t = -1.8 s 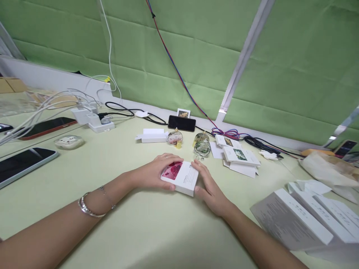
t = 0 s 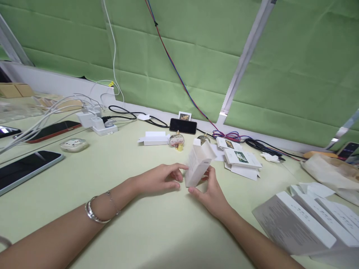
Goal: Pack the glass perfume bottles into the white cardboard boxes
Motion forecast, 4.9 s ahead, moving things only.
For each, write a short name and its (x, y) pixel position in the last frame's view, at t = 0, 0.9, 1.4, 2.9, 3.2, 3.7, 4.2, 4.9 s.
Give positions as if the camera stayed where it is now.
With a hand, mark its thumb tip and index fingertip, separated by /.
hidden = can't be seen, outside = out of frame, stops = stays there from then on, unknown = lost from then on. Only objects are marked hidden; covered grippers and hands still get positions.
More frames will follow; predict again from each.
white perfume box with pink flower picture: (199, 164) (196, 162) (196, 162) (225, 163) stops
left hand: (179, 184)/(188, 168) (155, 152)/(149, 140) (153, 152)/(147, 146) (153, 152)/(147, 144) (147, 146)/(139, 134) (150, 149)/(150, 138) (153, 149)/(150, 138) (163, 147)/(156, 137)
right hand: (192, 186)/(201, 165) (193, 202)/(179, 195) (200, 188)/(188, 178) (220, 170)/(238, 161) (222, 169)/(243, 159) (205, 187)/(199, 182) (205, 187)/(196, 180) (203, 186)/(193, 179)

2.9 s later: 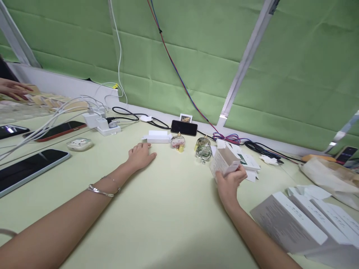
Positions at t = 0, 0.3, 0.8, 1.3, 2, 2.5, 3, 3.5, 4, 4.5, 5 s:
plain white cardboard insert: (158, 137) (158, 137) (158, 137) (158, 134) (160, 139) (160, 157) (185, 171) (189, 172) (190, 179) (190, 178) (186, 177)
left hand: (154, 152)/(149, 145) (149, 147)/(141, 135) (152, 150)/(152, 139) (154, 150)/(152, 138) (164, 147)/(158, 138) (166, 165)/(160, 161) (188, 193)/(192, 168) (186, 193)/(195, 168) (187, 204)/(200, 171) (188, 195)/(198, 168) (187, 190)/(194, 167)
right hand: (220, 170)/(237, 162) (221, 169)/(241, 160) (205, 186)/(199, 180) (204, 186)/(196, 179) (203, 186)/(193, 178) (198, 186)/(190, 181) (197, 180)/(197, 166) (202, 180)/(207, 158) (204, 178)/(202, 165) (203, 179)/(198, 171) (203, 176)/(202, 168)

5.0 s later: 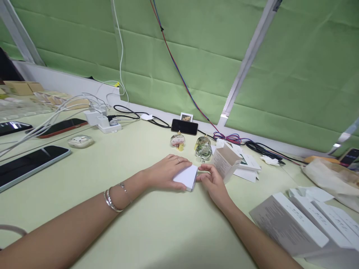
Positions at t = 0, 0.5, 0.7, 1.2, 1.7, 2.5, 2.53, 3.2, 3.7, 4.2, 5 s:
plain white cardboard insert: (185, 176) (184, 176) (185, 176) (184, 176) (184, 176) (185, 176) (185, 176) (185, 176) (187, 163) (185, 160) (184, 164)
left hand: (185, 189)/(193, 166) (186, 190)/(194, 170) (186, 190)/(194, 170) (187, 190)/(193, 167) (186, 189)/(193, 168) (186, 189)/(193, 169) (186, 189)/(193, 169) (185, 190)/(194, 171) (187, 169)/(184, 140) unknown
right hand: (202, 175)/(202, 168) (191, 191)/(194, 166) (190, 192)/(195, 165) (191, 190)/(195, 166) (190, 191)/(195, 166) (190, 191)/(196, 166) (190, 191)/(196, 166) (190, 191)/(194, 167) (195, 180)/(201, 164) (194, 183)/(199, 164) (191, 192)/(194, 168)

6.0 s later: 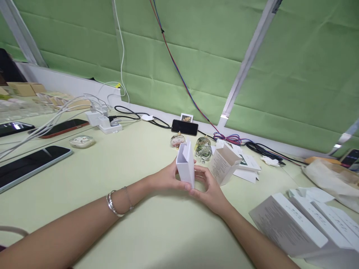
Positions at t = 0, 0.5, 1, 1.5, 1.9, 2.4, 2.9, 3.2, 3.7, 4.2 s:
white perfume box with pink flower picture: (226, 164) (227, 162) (226, 164) (220, 163) (207, 162) (209, 158) (206, 169) (197, 181) (202, 184) (204, 185)
plain white cardboard insert: (186, 164) (185, 162) (184, 161) (184, 162) (184, 162) (183, 161) (180, 155) (171, 146) (178, 152) (178, 153)
left hand: (191, 188)/(195, 163) (190, 186)/(191, 156) (189, 186)/(190, 155) (190, 186)/(191, 155) (189, 187)/(193, 158) (189, 186)/(189, 151) (186, 176)/(191, 153) (181, 160)/(185, 145) (185, 174)/(189, 153) (185, 176)/(189, 153)
right hand: (189, 191)/(193, 169) (207, 175)/(218, 162) (226, 166)/(243, 163) (221, 171)/(227, 159) (211, 175)/(210, 159) (214, 168)/(223, 156) (214, 163)/(211, 160) (205, 170)/(201, 167) (208, 169)/(203, 168) (209, 167)/(205, 168)

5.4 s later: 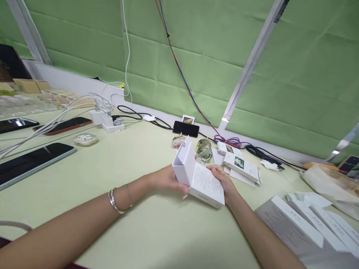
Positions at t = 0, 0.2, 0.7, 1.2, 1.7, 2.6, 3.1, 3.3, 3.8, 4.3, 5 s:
white perfume box with pink flower picture: (206, 186) (207, 186) (206, 184) (203, 184) (204, 184) (205, 183) (205, 184) (204, 184) (199, 173) (193, 174) (196, 171)
plain white cardboard insert: (185, 162) (183, 161) (182, 157) (180, 156) (179, 158) (178, 157) (186, 164) (188, 170) (193, 153) hidden hidden
left hand: (188, 192)/(197, 158) (186, 191)/(197, 156) (189, 186)/(201, 170) (188, 174)/(189, 152) (184, 167)/(184, 155) (182, 166)/(185, 153) (189, 183)/(198, 169) (191, 185)/(201, 175) (186, 164)/(194, 156) (188, 170)/(190, 170) (179, 167)/(196, 161)
right hand: (211, 168)/(208, 169) (210, 169)/(206, 170) (212, 168)/(209, 169) (210, 169)/(207, 170) (211, 169)/(208, 170) (212, 168)/(210, 170) (211, 169)/(208, 171) (211, 169)/(208, 170) (210, 170)/(207, 163) (198, 190)/(203, 171) (195, 185)/(203, 160)

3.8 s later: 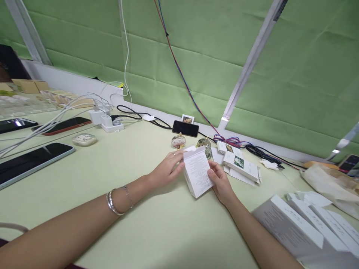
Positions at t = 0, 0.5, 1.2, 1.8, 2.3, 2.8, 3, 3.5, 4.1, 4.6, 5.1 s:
white perfume box with pink flower picture: (198, 173) (192, 174) (195, 170) (212, 158) (219, 160) (218, 160) (218, 160) (220, 161) (220, 161) (222, 161) (205, 159)
plain white cardboard insert: (192, 152) hidden hidden (215, 149) (223, 151) (223, 152) (223, 151) hidden hidden hidden hidden
round pink glass perfume bottle: (178, 141) (178, 141) (178, 141) (178, 141) (178, 141) (181, 141) (181, 141) (177, 146) (178, 148) (185, 165) (191, 168)
left hand: (185, 164)/(193, 156) (187, 170)/(189, 169) (178, 167)/(195, 161) (181, 171)/(196, 158) (174, 159)/(171, 142) (176, 156)/(179, 145) (177, 157)/(181, 146) (176, 156)/(169, 141) (176, 153)/(174, 145) (176, 169)/(179, 165) (180, 175)/(181, 173)
right hand: (209, 170)/(206, 163) (197, 190)/(201, 171) (194, 185)/(203, 160) (211, 172)/(213, 166) (217, 168)/(225, 166) (216, 168)/(223, 164) (216, 168)/(222, 163) (219, 167)/(233, 162) (219, 167)/(231, 163) (224, 167)/(235, 167) (208, 178)/(201, 174)

